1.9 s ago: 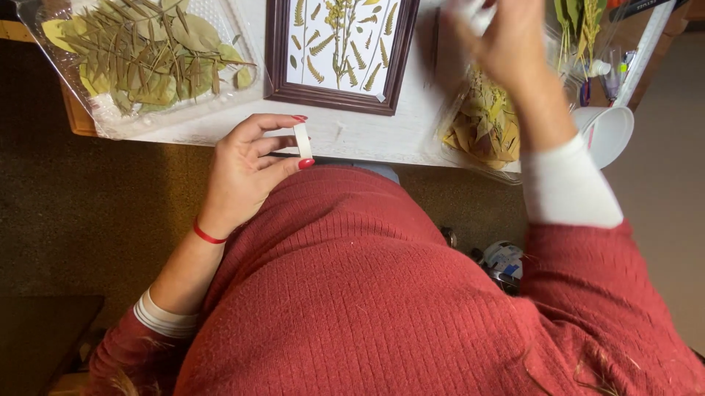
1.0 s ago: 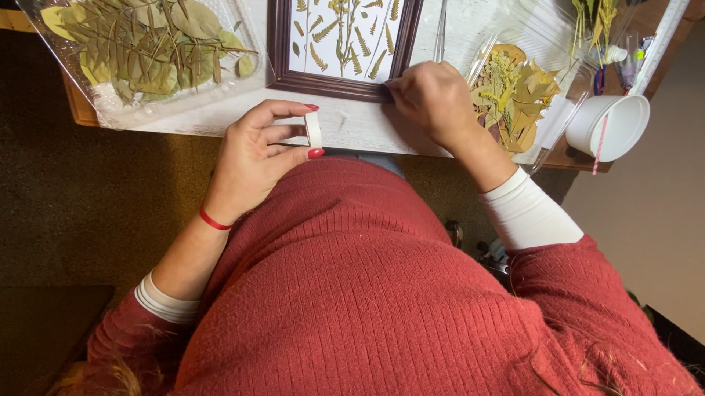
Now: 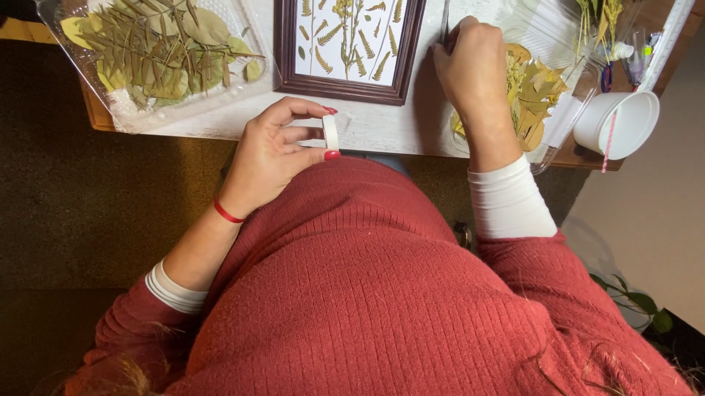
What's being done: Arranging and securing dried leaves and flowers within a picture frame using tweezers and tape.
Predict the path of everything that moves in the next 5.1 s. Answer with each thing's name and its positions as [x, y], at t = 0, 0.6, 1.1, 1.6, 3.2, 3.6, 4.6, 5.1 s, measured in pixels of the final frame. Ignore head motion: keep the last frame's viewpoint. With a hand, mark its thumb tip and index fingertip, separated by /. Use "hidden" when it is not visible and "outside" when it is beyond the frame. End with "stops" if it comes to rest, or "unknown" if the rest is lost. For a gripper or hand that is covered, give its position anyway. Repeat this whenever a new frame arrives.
white tape roll: [331, 132] [331, 131] [336, 131] [330, 135] [321, 120] [328, 121] [326, 134] [328, 138]
curved metal tweezers: [445, 22] [450, 35] [403, 66] [435, 40] stops
blue and black scissors: hidden hidden hidden hidden hidden [456, 98] [423, 120] [412, 124]
left hand: [329, 154]/[325, 117] [328, 154]/[329, 112] [331, 152]/[335, 111] [326, 154]/[331, 115] [319, 142]/[321, 101] [322, 140]/[325, 99] [321, 151]/[326, 117] [322, 154]/[328, 118]
right hand: [439, 45]/[453, 40] [447, 47]/[452, 39] [384, 96]/[390, 82] [429, 69]/[432, 54] unknown

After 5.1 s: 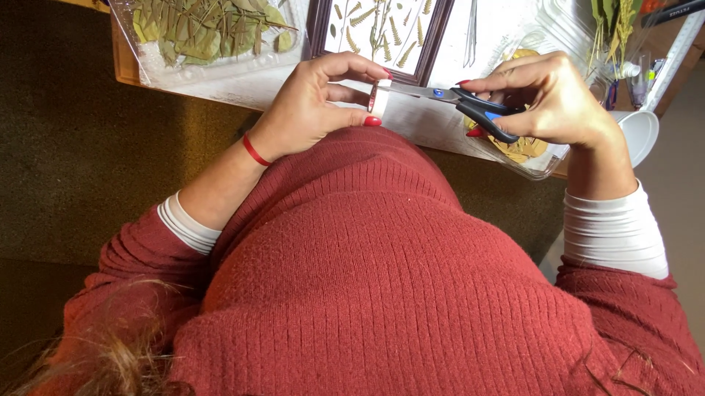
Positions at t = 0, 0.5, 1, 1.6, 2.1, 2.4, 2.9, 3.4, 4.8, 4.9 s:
white tape roll: [379, 99] [377, 97] [380, 97] [380, 98] [378, 99] [374, 62] outside outside hidden hidden
blue and black scissors: [455, 99] [452, 95] [454, 97] [454, 98] [455, 96] [458, 72] outside outside outside hidden
left hand: [369, 115]/[383, 78] [370, 115]/[383, 78] [371, 115]/[383, 75] [372, 117]/[383, 77] [371, 117]/[383, 78] [367, 84]/[384, 24] outside outside [367, 4]/outside [367, 8]/outside
right hand: [496, 120]/[472, 86] [494, 121]/[469, 85] [495, 122]/[471, 83] [492, 124]/[472, 86] [492, 120]/[472, 84] [484, 112]/[472, 62] outside outside [408, 5]/[386, 2] [409, 5]/[386, 2]

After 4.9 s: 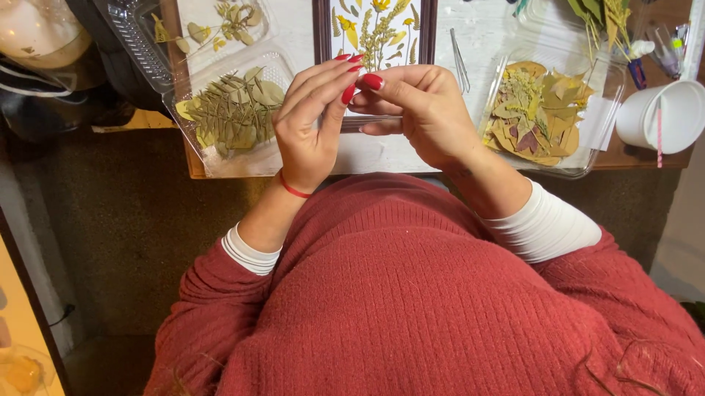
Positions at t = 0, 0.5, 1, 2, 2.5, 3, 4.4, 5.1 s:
left hand: [349, 92]/[356, 69] [355, 95]/[360, 74] [353, 98]/[358, 77] [353, 97]/[358, 76] [348, 95]/[353, 74] [342, 94]/[347, 76] [294, 121]/[321, 114] [295, 135]/[301, 111]
right hand: [382, 78]/[365, 81] [383, 81]/[365, 82] [378, 82]/[362, 87] [380, 82]/[364, 87] [375, 82]/[362, 86] [371, 85]/[362, 87] [476, 29]/[478, 28] [453, 62]/[463, 54]

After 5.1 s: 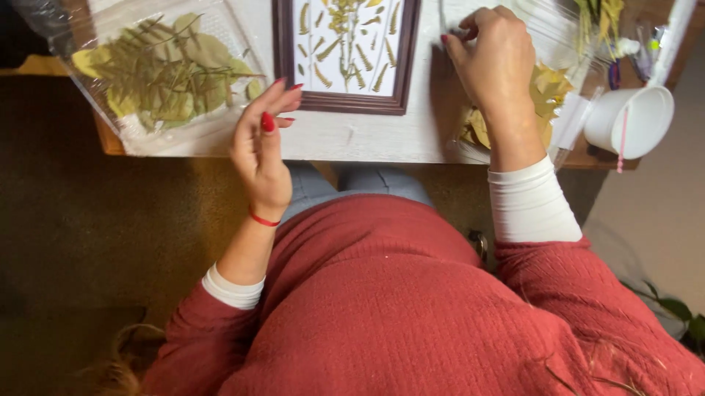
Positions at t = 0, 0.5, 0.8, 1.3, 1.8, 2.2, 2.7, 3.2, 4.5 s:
curved metal tweezers: [444, 20] [457, 8] [450, 28] [436, 58] [421, 58] [416, 60] [420, 60] [417, 45] [386, 50]
small piece of clear tape: hidden hidden [334, 85] [370, 91] [359, 91] [359, 91] [362, 96] [362, 83] [330, 94]
left hand: [268, 115]/[275, 81] [272, 137]/[287, 103] [299, 129]/[316, 91] [315, 124]/[347, 90] [318, 126]/[341, 89] [323, 127]/[342, 91] [323, 133]/[330, 93] [291, 148]/[278, 125] [316, 125]/[318, 100]
right hand: [455, 38]/[467, 30] [460, 22]/[463, 24] [439, 40]/[443, 20] [412, 83]/[417, 57] [404, 80]/[409, 56] [396, 78]/[404, 64] [393, 82]/[404, 68] [400, 60]/[410, 49] [367, 68]/[378, 55]

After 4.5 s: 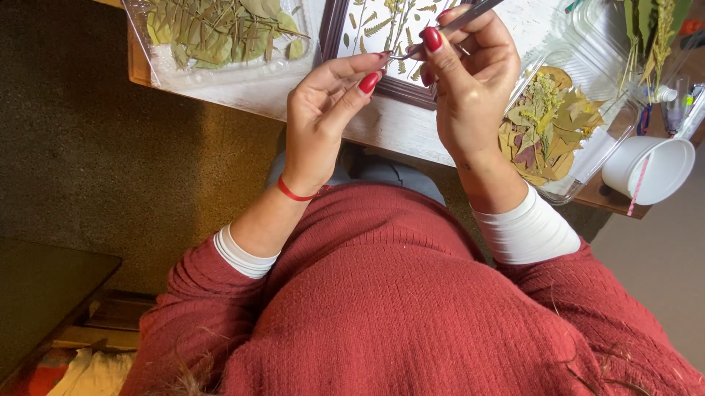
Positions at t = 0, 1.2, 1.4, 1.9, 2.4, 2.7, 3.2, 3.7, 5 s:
curved metal tweezers: [452, 26] [461, 30] [461, 31] [457, 47] [474, 46] outside hidden hidden hidden
small piece of clear tape: [389, 57] [384, 63] [380, 64] [369, 59] hidden hidden hidden hidden hidden
left hand: [368, 85]/[375, 61] [366, 85]/[375, 66] [365, 81]/[374, 69] [360, 80]/[368, 67] [348, 65]/[356, 50] [333, 60]/[336, 38] [338, 74]/[303, 7] [351, 66]/outside [349, 59]/outside
right hand: [433, 37]/[446, 27] [426, 48]/[442, 38] [422, 49]/[439, 38] [416, 61]/[436, 44] [439, 41]/[455, 30] outside outside outside outside

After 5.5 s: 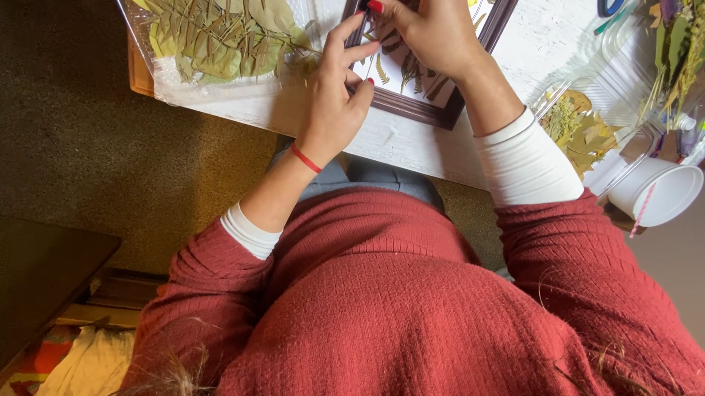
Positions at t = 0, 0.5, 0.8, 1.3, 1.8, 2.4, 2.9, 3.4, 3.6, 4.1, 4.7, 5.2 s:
curved metal tweezers: hidden [442, 1] [565, 29] [546, 40] [528, 43] [475, 48] [473, 48] outside outside outside outside outside
tiny green dried leaf: hidden hidden [507, 51] [501, 61] [496, 65] [491, 69] [491, 69] [491, 69] [491, 69] [491, 69] [491, 69] hidden
left hand: [365, 82]/[355, 15] [359, 85]/[347, 26] [369, 96]/[368, 34] [399, 95]/[408, 34] [396, 116]/[404, 65] [394, 119]/[400, 69] [388, 119]/[395, 57] [370, 107]/[370, 87] [390, 116]/[387, 87] [400, 128]/[383, 71] stops
right hand: [383, 2]/outside [431, 3]/outside [541, 34]/[558, 25] [536, 47]/[552, 40] [502, 52]/[515, 37] [452, 59]/[462, 44] [443, 58]/[456, 49] outside outside [384, 14]/outside [374, 22]/outside [373, 23]/[369, 1]

